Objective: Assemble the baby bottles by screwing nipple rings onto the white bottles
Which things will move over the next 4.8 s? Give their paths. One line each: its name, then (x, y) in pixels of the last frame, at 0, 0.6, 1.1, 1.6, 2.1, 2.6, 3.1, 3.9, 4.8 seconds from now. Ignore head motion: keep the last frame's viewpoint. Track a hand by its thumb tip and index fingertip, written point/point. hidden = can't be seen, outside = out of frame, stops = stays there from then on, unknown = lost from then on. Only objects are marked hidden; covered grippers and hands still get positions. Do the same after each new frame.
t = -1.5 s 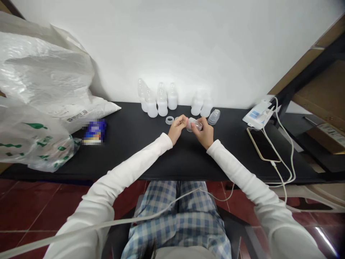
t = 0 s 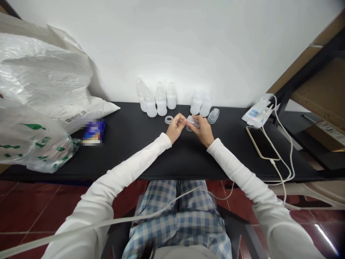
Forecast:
translucent screw ring: (189, 122) (182, 123) (178, 120) (173, 117) (176, 119) (181, 118) (186, 123) (181, 127) (162, 122)
clear bottle cap: (195, 124) (188, 124) (192, 123) (223, 109) (214, 113) stops
clear silicone nipple: hidden hidden (182, 122) (182, 122) (181, 123) (187, 119) (190, 125) (185, 128) (208, 123)
left hand: (189, 118)/(184, 124) (180, 117)/(180, 122) (174, 112)/(172, 118) (171, 108)/(169, 117) (174, 110)/(171, 118) (180, 116)/(176, 119) (187, 125)/(183, 119) (182, 117)/(182, 125) (165, 123)/(159, 119)
right hand: (186, 124)/(189, 118) (188, 131)/(183, 134) (189, 134)/(187, 137) (221, 113)/(218, 107) (213, 114)/(214, 106) (197, 120)/(197, 110) (191, 127)/(190, 124) (185, 129)/(186, 132) (206, 123)/(210, 125)

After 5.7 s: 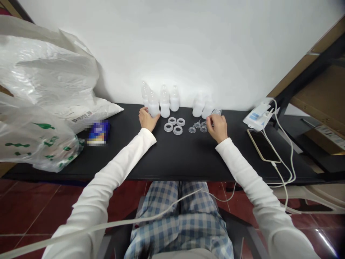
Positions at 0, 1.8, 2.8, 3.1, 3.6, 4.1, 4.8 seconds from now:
white baby bottle body: (154, 108) (161, 117) (165, 116) (176, 123) (175, 123) (173, 123) (172, 122)
translucent screw ring: (153, 100) (174, 116) (178, 114) (188, 119) (188, 122) stops
clear bottle cap: (152, 95) (196, 121) (217, 113) stops
left hand: (159, 115)/(148, 109) (148, 104)/(156, 114) (154, 108)/(161, 115) (176, 130)/(174, 117) (173, 126)/(173, 116) (166, 112)/(170, 120) (169, 117)/(170, 115)
right hand: (207, 118)/(207, 123) (191, 125)/(191, 124) (217, 110)/(214, 102) (189, 125)/(189, 111) (188, 127)/(186, 116) (188, 127)/(183, 123) (186, 127)/(187, 117)

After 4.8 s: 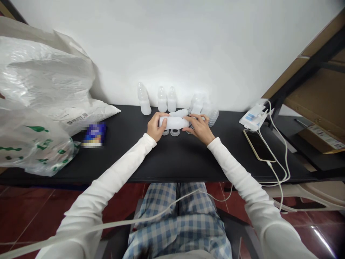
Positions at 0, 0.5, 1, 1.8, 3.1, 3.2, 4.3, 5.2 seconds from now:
white baby bottle body: (170, 123) (158, 110) (187, 110) (196, 113) stops
white baby bottle body: (175, 114) (175, 114) (175, 114) (175, 114) (175, 114) (175, 114) (169, 108) (168, 119)
translucent screw ring: (185, 123) (211, 112) (215, 113) (212, 109) (167, 116) (162, 117) hidden hidden
translucent screw ring: (182, 113) (182, 113) (182, 113) (182, 113) (182, 113) (182, 113) (177, 109) (182, 120)
clear bottle cap: (185, 112) (185, 112) (185, 112) (185, 112) (185, 112) (185, 112) (181, 109) (188, 122)
clear silicone nipple: hidden (215, 112) (219, 112) (216, 112) (199, 123) (199, 125) (197, 134) (197, 134)
left hand: (166, 118)/(168, 117) (151, 101)/(162, 110) (189, 118)/(186, 109) (193, 118)/(191, 108) (168, 107)/(168, 114) (163, 112)/(159, 115) (168, 113)/(167, 104) (158, 104)/(165, 114)
right hand: (183, 128)/(184, 118) (206, 113)/(210, 109) (210, 110)/(218, 101) (209, 110)/(214, 103) (197, 124)/(195, 122) (196, 126)/(195, 124) (207, 117)/(205, 121) (183, 121)/(183, 117)

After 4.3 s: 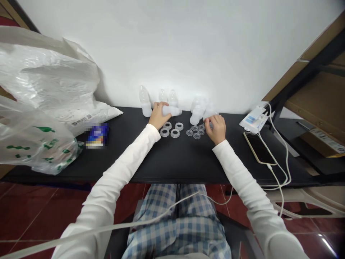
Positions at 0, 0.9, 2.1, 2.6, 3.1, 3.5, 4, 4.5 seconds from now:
white baby bottle body: (169, 111) (168, 121) (167, 109) (188, 108) stops
translucent screw ring: (179, 126) (179, 126) (179, 126) (178, 127) (177, 128) (164, 127) stops
translucent screw ring: (175, 133) (175, 133) (175, 133) (175, 133) (174, 134) (160, 135) stops
translucent screw ring: hidden hidden (155, 128) (155, 128) (155, 128) (143, 129) stops
translucent screw ring: (177, 112) (181, 122) (214, 114) (216, 116) (213, 117) (210, 116) (194, 123) (186, 125)
clear bottle cap: (181, 112) (187, 124) (220, 113) (220, 114) (217, 115) (213, 116) (200, 123) (193, 125)
left hand: (169, 115)/(168, 106) (158, 107)/(166, 116) (169, 111)/(162, 108) (189, 116)/(185, 107) (180, 130)/(180, 124) (167, 128)/(167, 123) (191, 126)/(190, 124) (185, 123)/(181, 129)
right hand: (206, 119)/(205, 123) (183, 123)/(183, 119) (209, 112)/(219, 106) (211, 112)/(219, 107) (208, 113)/(216, 108) (204, 114)/(211, 109) (194, 117)/(197, 119) (189, 119)/(191, 127)

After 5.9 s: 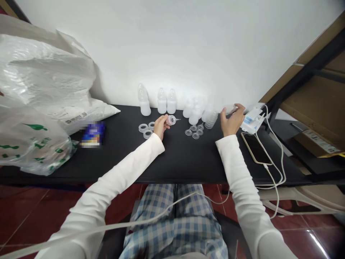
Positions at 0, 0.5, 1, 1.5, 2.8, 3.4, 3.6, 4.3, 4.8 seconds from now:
white baby bottle body: (171, 106) (171, 106) (171, 106) (171, 106) (171, 106) (172, 105) (174, 112) (167, 125) (165, 119)
translucent screw ring: (148, 135) (148, 135) (148, 135) (148, 135) (147, 134) (137, 136) stops
translucent screw ring: (171, 120) (172, 120) (183, 121) (182, 124) (169, 132) (165, 133) (164, 133) (158, 133) (158, 133)
translucent screw ring: (171, 98) (171, 98) (171, 98) (171, 98) (171, 98) (175, 99) (186, 110) (181, 126) (208, 122)
clear bottle cap: (231, 110) (217, 128) stops
clear bottle cap: (171, 93) (171, 93) (171, 93) (171, 93) (171, 93) (187, 102) (192, 105) (187, 127) (212, 122)
clear silicone nipple: (176, 119) (177, 119) (187, 122) (186, 125) (206, 134) stops
left hand: (169, 113)/(168, 120) (169, 114)/(168, 120) (183, 125)/(181, 125) (183, 126)/(182, 119) (171, 134)/(173, 129) (166, 131)/(167, 122) (175, 125)/(169, 111) (162, 113)/(165, 122) (157, 109)/(161, 118)
right hand: (225, 110)/(233, 104) (212, 126)/(220, 126) (192, 123)/(193, 118) (184, 128)/(186, 125) (196, 117)/(197, 114) (173, 98)/(174, 89) (187, 102)/(187, 100) (184, 131)/(182, 128) (200, 123)/(200, 125)

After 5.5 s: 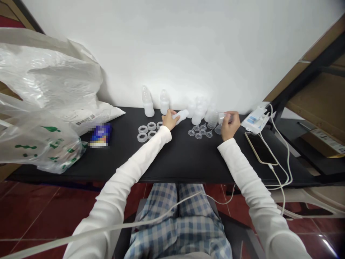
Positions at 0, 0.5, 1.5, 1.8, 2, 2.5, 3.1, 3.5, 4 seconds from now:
white baby bottle body: (181, 116) (189, 113) stops
translucent screw ring: (221, 118) (220, 119) (187, 122) (183, 125) (179, 124) (173, 121) (174, 124) (180, 122) (180, 125)
clear bottle cap: (227, 119) (227, 120) (195, 122) (188, 126) (184, 125) (227, 118) (220, 130) stops
clear silicone nipple: hidden hidden hidden hidden hidden (178, 121) (179, 124) (185, 124) (184, 126)
left hand: (178, 117)/(175, 115) (189, 120)/(184, 114) (187, 121)/(183, 127) (182, 118)/(177, 125) (181, 116)/(175, 124) (171, 111)/(167, 122) (172, 114)/(168, 125) (179, 120)/(177, 125) (179, 121)/(178, 120)
right hand: (229, 115)/(224, 114) (225, 116)/(223, 115) (193, 114)/(194, 122) (179, 125)/(184, 124) (180, 130)/(179, 127) (221, 118)/(225, 112) (215, 126)/(224, 121) (196, 123)/(196, 117) (180, 128)/(184, 124)

